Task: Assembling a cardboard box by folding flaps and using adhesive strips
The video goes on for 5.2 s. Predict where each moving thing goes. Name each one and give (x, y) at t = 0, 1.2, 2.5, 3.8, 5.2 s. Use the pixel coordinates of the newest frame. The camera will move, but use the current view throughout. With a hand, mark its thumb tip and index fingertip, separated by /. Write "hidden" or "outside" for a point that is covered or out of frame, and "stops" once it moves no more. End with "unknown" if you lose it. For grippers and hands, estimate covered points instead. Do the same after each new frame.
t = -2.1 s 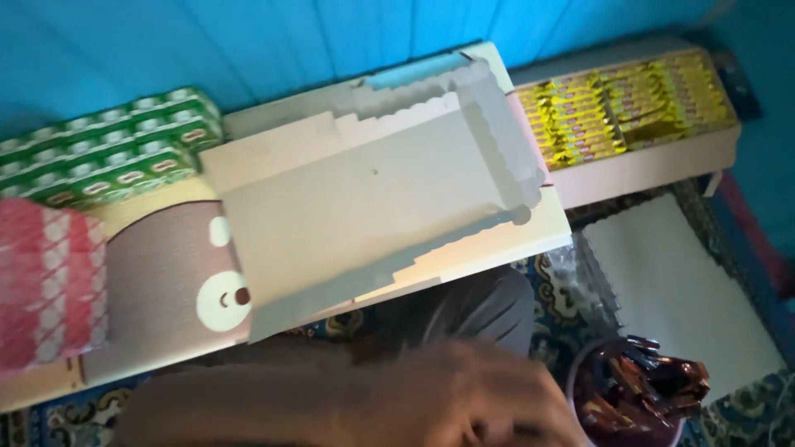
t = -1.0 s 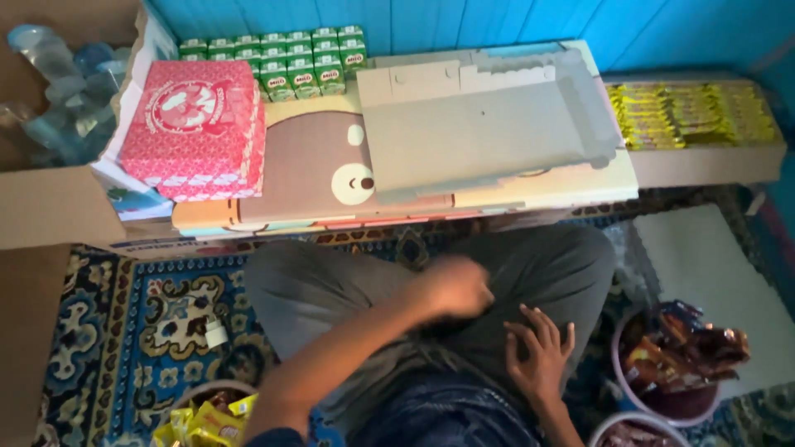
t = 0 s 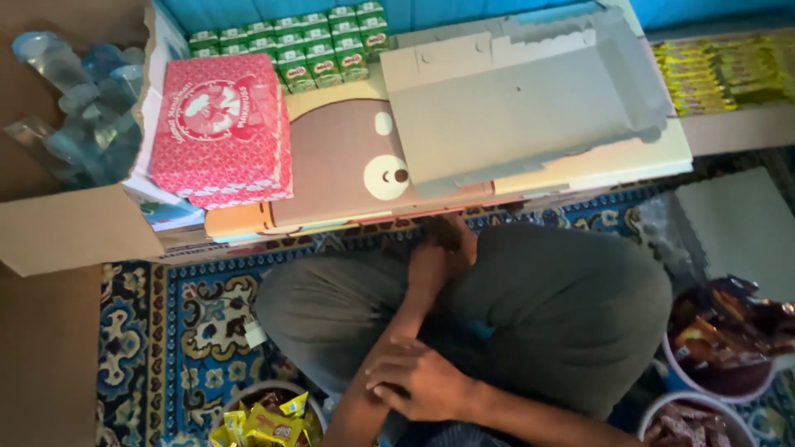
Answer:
cardboard box blank with scalloped flaps: (520, 107) (520, 107) (520, 107) (526, 117) (526, 125)
left hand: (447, 254)/(438, 257) (434, 260)/(433, 242) (447, 262)/(436, 263) (447, 256)/(437, 257) (400, 142)/(400, 141)
right hand: (380, 390)/(373, 385) (399, 343)/(389, 341) (452, 196)/(445, 183) (462, 224)/(454, 200) (426, 129)/(420, 90)

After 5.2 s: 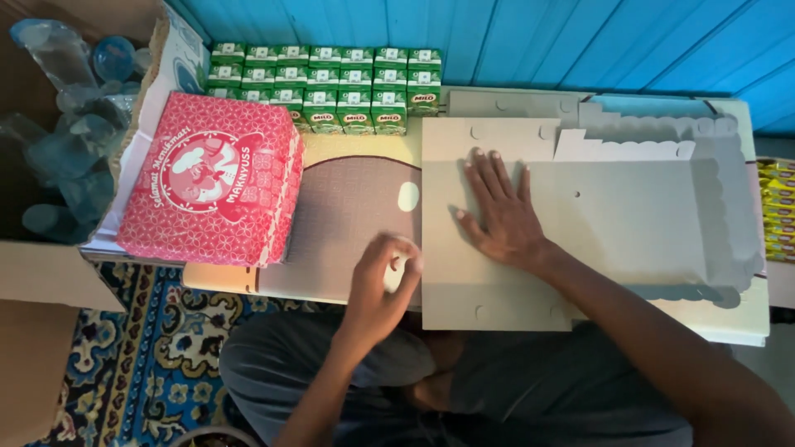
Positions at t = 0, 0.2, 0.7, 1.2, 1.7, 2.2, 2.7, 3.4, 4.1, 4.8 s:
left hand: (421, 261)/(421, 255) (447, 219)/(426, 185) (458, 212)/(426, 168) (477, 217)/(448, 156) (479, 202)/(448, 155) (477, 216)/(436, 167) (491, 223)/(446, 169) (521, 223)/(479, 164) (511, 223)/(471, 170) (476, 317)/(454, 242)
right hand: (459, 215)/(464, 164) (458, 217)/(464, 165) (462, 210)/(465, 165) (468, 204)/(464, 162) (469, 205)/(464, 162) (469, 210)/(461, 160) (471, 208)/(458, 154) (481, 209)/(470, 171) (478, 211)/(470, 168) (478, 238)/(479, 193)

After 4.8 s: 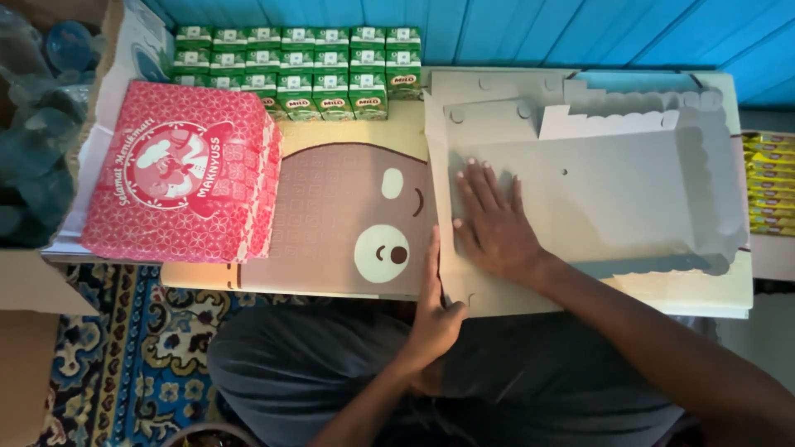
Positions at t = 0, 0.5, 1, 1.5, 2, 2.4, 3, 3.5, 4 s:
left hand: (460, 304)/(434, 228) (466, 309)/(447, 224) (455, 311)/(442, 230) (489, 314)/(461, 234) (496, 296)/(464, 230) (462, 256)/(433, 204) (496, 257)/(463, 197) (486, 249)/(446, 193) (507, 250)/(467, 186)
right hand: (460, 222)/(459, 175) (457, 222)/(448, 177) (459, 222)/(449, 177) (463, 229)/(453, 178) (463, 228)/(451, 178) (463, 229)/(458, 179) (466, 262)/(458, 196) (469, 261)/(457, 193) (476, 268)/(457, 199)

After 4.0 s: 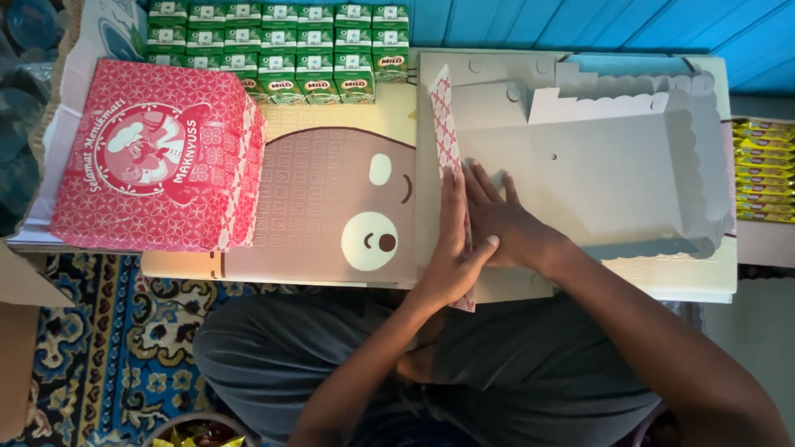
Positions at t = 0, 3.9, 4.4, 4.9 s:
cardboard box blank with scalloped flaps: (564, 184) (555, 215) (544, 192) (553, 182)
right hand: (468, 255)/(450, 185) (479, 264)/(487, 206) (480, 225)/(479, 191) (454, 174)/(455, 139)

